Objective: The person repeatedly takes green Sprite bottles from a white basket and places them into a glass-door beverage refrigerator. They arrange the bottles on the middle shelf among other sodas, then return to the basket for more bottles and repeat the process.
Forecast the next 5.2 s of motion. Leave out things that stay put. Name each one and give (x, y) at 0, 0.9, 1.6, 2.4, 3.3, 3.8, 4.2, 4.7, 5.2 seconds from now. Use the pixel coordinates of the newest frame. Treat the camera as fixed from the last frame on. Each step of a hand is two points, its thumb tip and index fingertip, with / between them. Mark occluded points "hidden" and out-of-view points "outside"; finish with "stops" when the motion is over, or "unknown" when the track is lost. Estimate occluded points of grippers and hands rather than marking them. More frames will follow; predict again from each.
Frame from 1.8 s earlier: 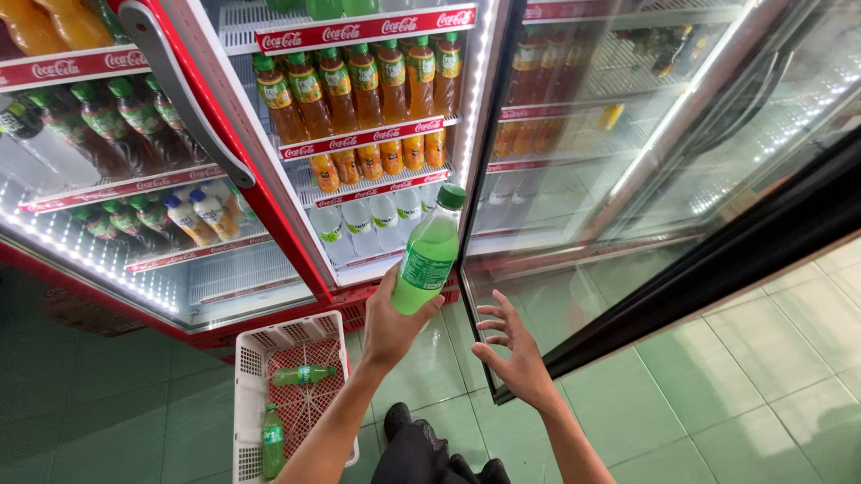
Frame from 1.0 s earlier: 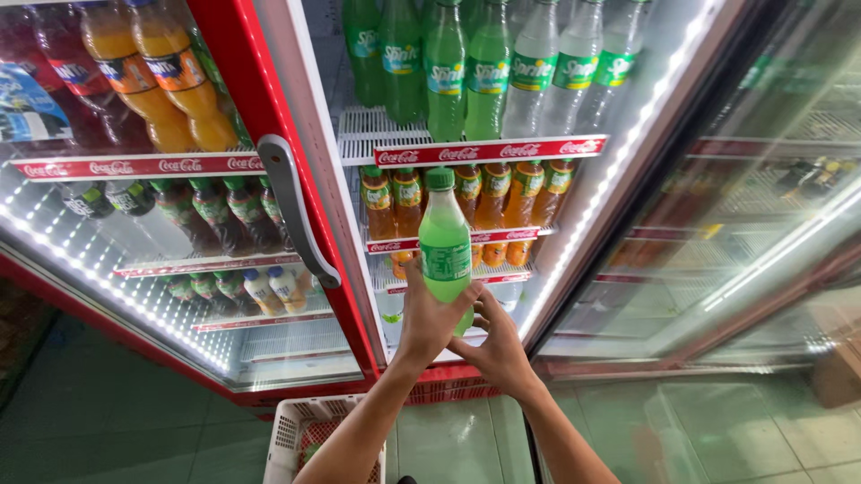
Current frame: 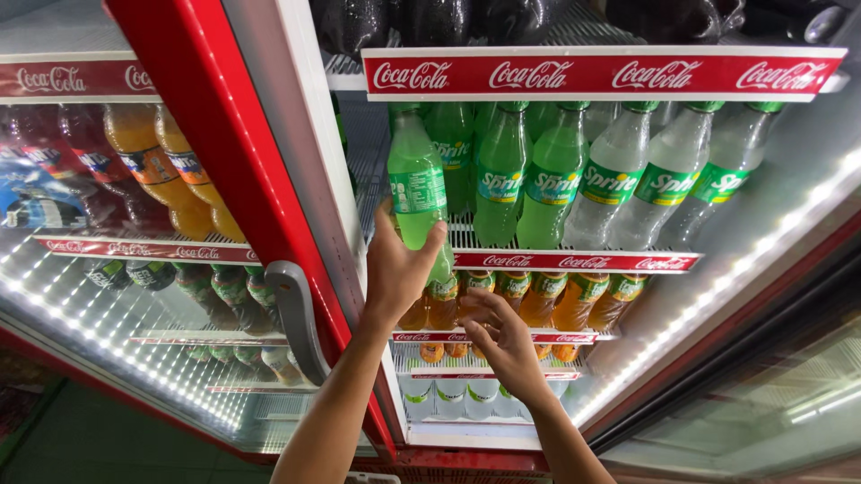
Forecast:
green Sprite bottle: (418, 195) (394, 176) (413, 171) (398, 161) stops
left hand: (440, 225)/(405, 197) (428, 193)/(378, 162) (432, 201)/(390, 157) (411, 295)/(408, 271) outside outside outside outside outside
right hand: (466, 325)/(468, 291) (492, 331)/(483, 316) (491, 344)/(484, 330) (485, 366)/(480, 353) outside outside outside outside outside

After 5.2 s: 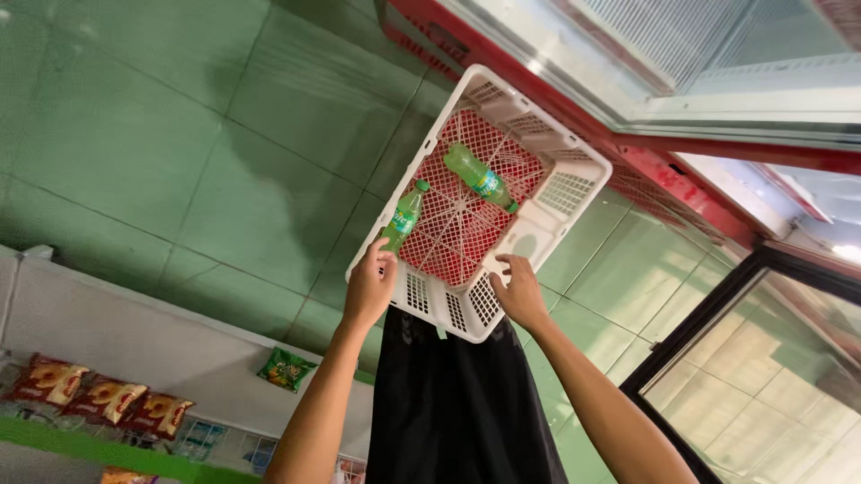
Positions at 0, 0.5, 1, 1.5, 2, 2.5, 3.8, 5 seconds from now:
green Sprite bottle: (480, 176) (470, 176) (476, 194) (527, 334) outside outside hidden hidden
left hand: (394, 262)/(387, 241) (409, 236)/(406, 222) (409, 229)/(404, 213) (479, 322)/(481, 280) outside outside unknown
right hand: (493, 277)/(499, 259) (472, 207)/(495, 175) (475, 221)/(495, 194) (514, 353)/(541, 312) outside outside unknown

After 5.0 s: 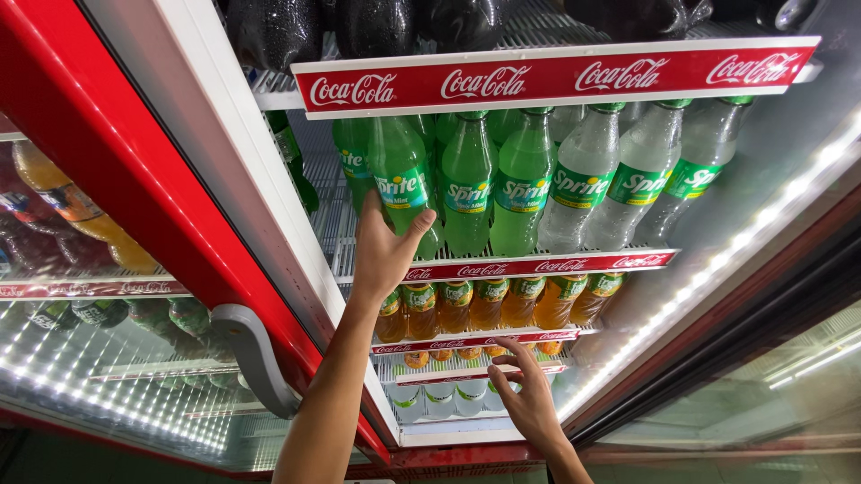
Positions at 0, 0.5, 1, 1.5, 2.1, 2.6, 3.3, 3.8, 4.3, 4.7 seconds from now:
green Sprite bottle: (402, 186) (415, 185) (379, 168) (379, 168) hidden hidden hidden hidden hidden hidden
left hand: (432, 213)/(408, 193) (450, 216)/(405, 177) (435, 233)/(373, 189) (402, 408)/(386, 375) outside outside outside outside outside outside
right hand: (490, 369)/(495, 339) (492, 371)/(497, 343) (500, 378)/(506, 350) (506, 415)/(513, 385) outside outside outside outside outside outside

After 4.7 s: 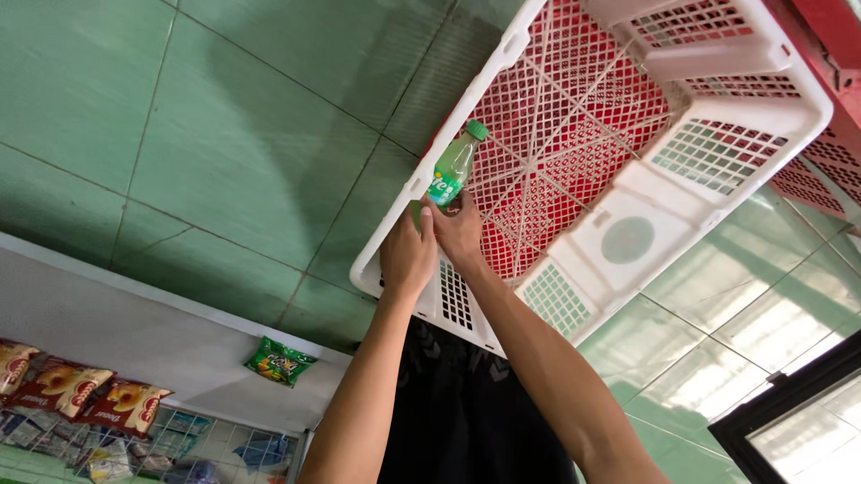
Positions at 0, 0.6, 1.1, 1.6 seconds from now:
green Sprite bottle: (449, 175) (576, 359) hidden hidden
left hand: (429, 214)/(415, 199) (454, 295)/(440, 265) outside unknown
right hand: (424, 202)/(447, 195) (485, 294)/(502, 253) outside unknown

